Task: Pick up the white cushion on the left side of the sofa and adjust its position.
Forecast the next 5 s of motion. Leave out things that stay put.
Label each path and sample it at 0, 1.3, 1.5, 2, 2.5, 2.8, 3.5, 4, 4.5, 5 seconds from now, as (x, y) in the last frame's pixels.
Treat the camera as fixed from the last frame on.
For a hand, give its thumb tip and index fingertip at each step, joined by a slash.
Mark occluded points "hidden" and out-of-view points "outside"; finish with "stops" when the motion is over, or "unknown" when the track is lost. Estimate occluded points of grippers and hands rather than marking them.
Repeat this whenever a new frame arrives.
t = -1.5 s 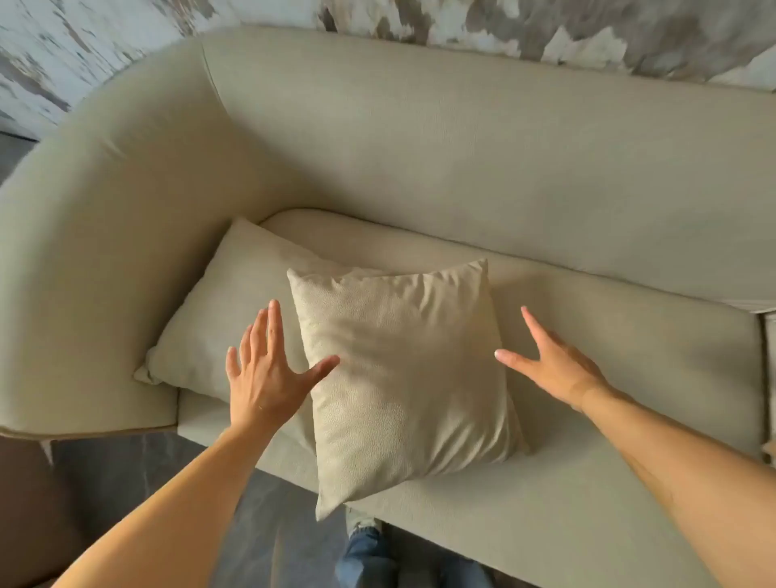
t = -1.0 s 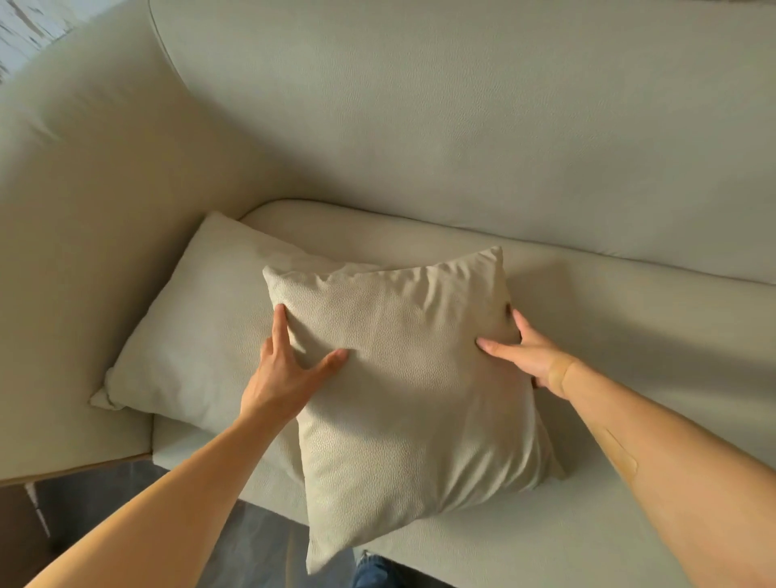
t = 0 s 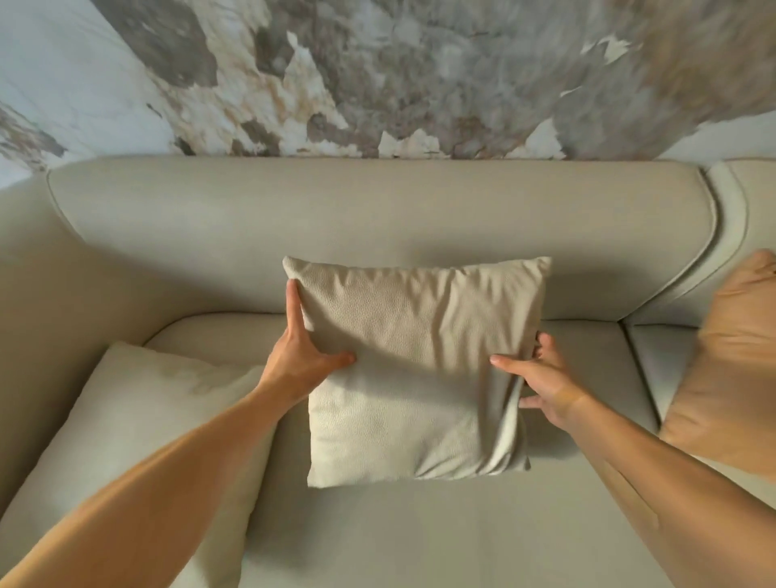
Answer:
off-white square cushion: (418, 370) (467, 301) stops
off-white square cushion: (127, 449) (127, 449) (127, 449) (127, 449) (127, 449) (127, 449) (149, 462) (162, 408) (187, 299) (209, 304)
left hand: (357, 354)/(296, 275) (402, 297)/(362, 228) (399, 300)/(363, 231) (242, 345)/(190, 268) (28, 400)/outside (51, 422)/(23, 365) (107, 403)/(94, 386) (83, 383)/(62, 352) (83, 317)/(18, 261) (94, 311)/(31, 259)
right hand: (488, 356)/(522, 331) (530, 289)/(568, 277) (522, 296)/(568, 263) (392, 319)/(432, 262) (162, 368)/(208, 314) (177, 388)/(232, 345) (207, 407)/(264, 402) (185, 379)/(249, 361) (193, 295)/(243, 269) (200, 294)/(247, 273)

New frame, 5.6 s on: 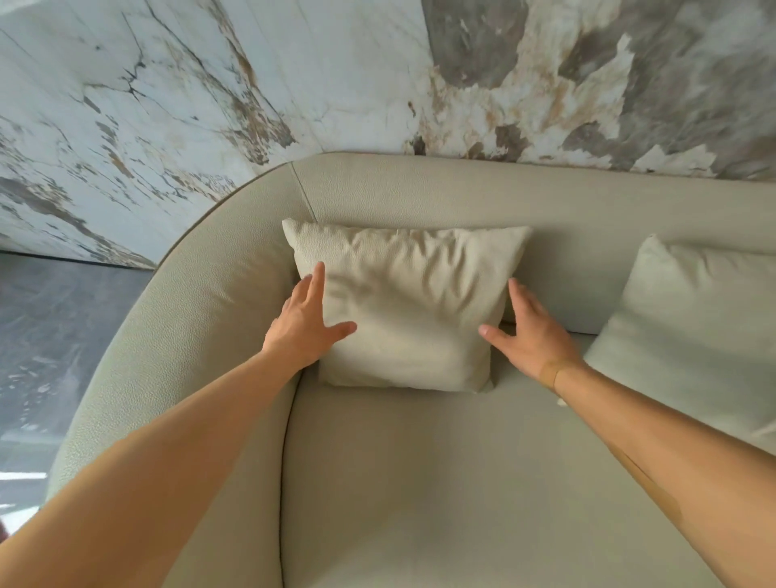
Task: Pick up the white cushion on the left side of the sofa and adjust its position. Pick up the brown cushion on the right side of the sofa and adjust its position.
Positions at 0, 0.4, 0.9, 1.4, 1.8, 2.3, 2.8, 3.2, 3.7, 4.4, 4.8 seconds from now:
left hand: (356, 323)/(319, 257) (491, 348)/(449, 204) unknown
right hand: (482, 323)/(516, 274) (714, 377)/(775, 272) unknown

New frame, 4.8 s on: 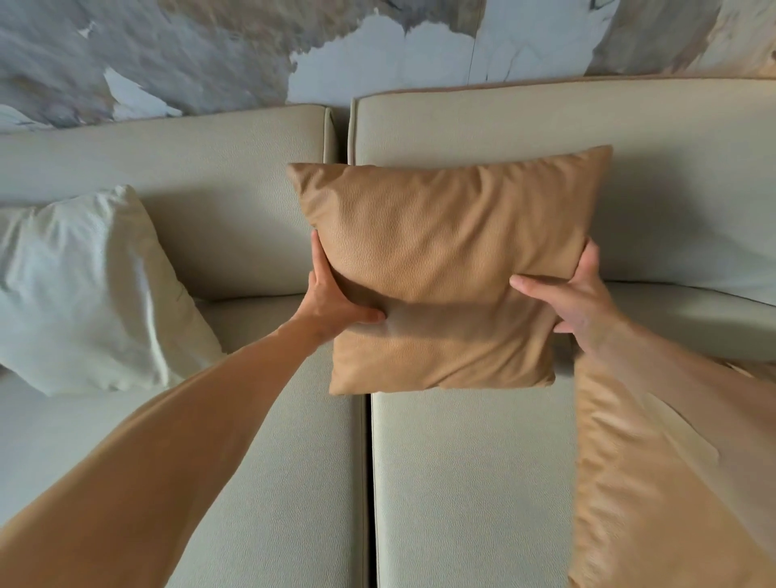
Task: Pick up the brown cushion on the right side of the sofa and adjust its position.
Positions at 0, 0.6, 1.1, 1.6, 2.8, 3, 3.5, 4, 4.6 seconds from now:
brown leather cushion: (667, 491) (667, 491) (667, 491) (667, 491) (667, 491) (700, 485) (708, 490) outside outside
left hand: (386, 320)/(315, 230) (388, 315)/(316, 238) (408, 311)/(335, 206) (594, 380)/(507, 227) (752, 462)/(623, 385) (687, 448)/(597, 384) (694, 451)/(601, 390) outside/(706, 303) outside/(759, 231)
right hand: (509, 277)/(564, 236) (504, 287)/(562, 248) (554, 337)/(614, 263) outside outside outside outside outside outside

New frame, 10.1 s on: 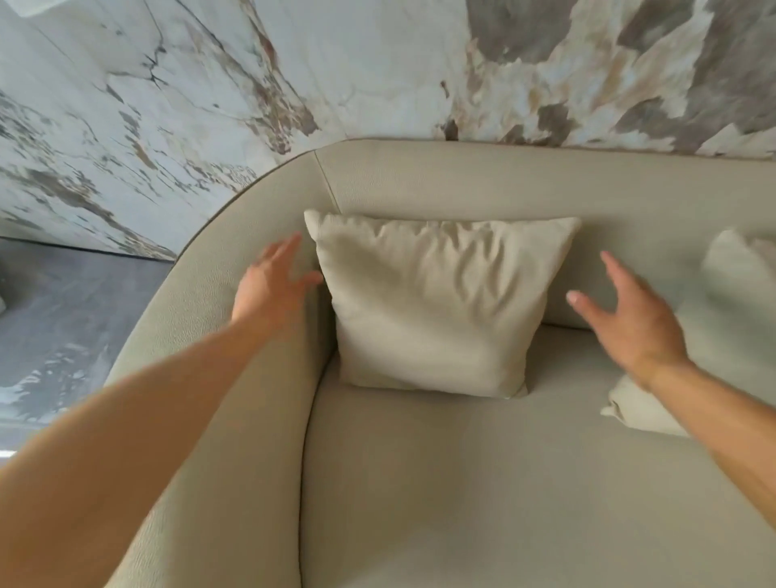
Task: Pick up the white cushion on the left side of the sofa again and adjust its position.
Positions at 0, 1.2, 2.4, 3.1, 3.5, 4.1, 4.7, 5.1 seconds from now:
off-white square cushion: (436, 303) (448, 299) (439, 283) (440, 295) (437, 298) (414, 297) stops
left hand: (319, 275)/(298, 233) (320, 216)/(327, 216) (335, 365)/(333, 359) (364, 340)/(351, 295) (362, 337)/(341, 293) (508, 361)/(461, 284) outside/(737, 308) (756, 391)/(688, 300)
right hand: (568, 294)/(604, 252) (590, 236)/(597, 242) (531, 390)/(530, 394) (486, 363)/(518, 322) (492, 360)/(535, 317) (681, 385)/(748, 336) outside outside

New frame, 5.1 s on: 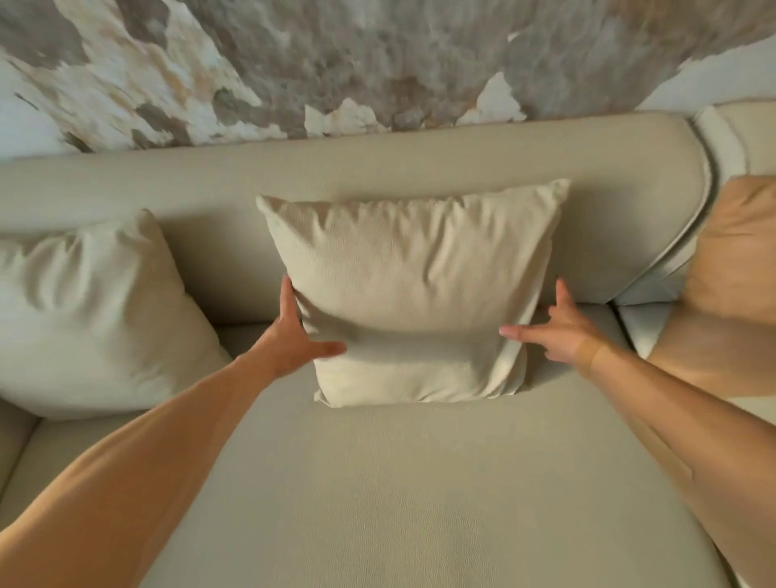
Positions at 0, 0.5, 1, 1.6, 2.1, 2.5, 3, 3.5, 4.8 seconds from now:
off-white square cushion: (418, 297) (443, 294) (463, 303) (461, 306) (455, 296) (455, 283) (456, 291) (457, 293) (462, 296)
left hand: (347, 346)/(288, 272) (367, 331)/(319, 265) (392, 337)/(341, 270) (326, 195)/(325, 197) (314, 302)/(318, 299) (347, 398)/(349, 397) (342, 401)/(336, 364) (388, 338)/(343, 277) (366, 329)/(311, 247)
right hand: (490, 333)/(547, 281) (501, 320)/(540, 281) (520, 326)/(556, 289) (615, 187)/(620, 188) (585, 318)/(584, 308) (540, 393)/(551, 398) (543, 405)/(554, 370) (522, 329)/(541, 300) (533, 337)/(580, 276)

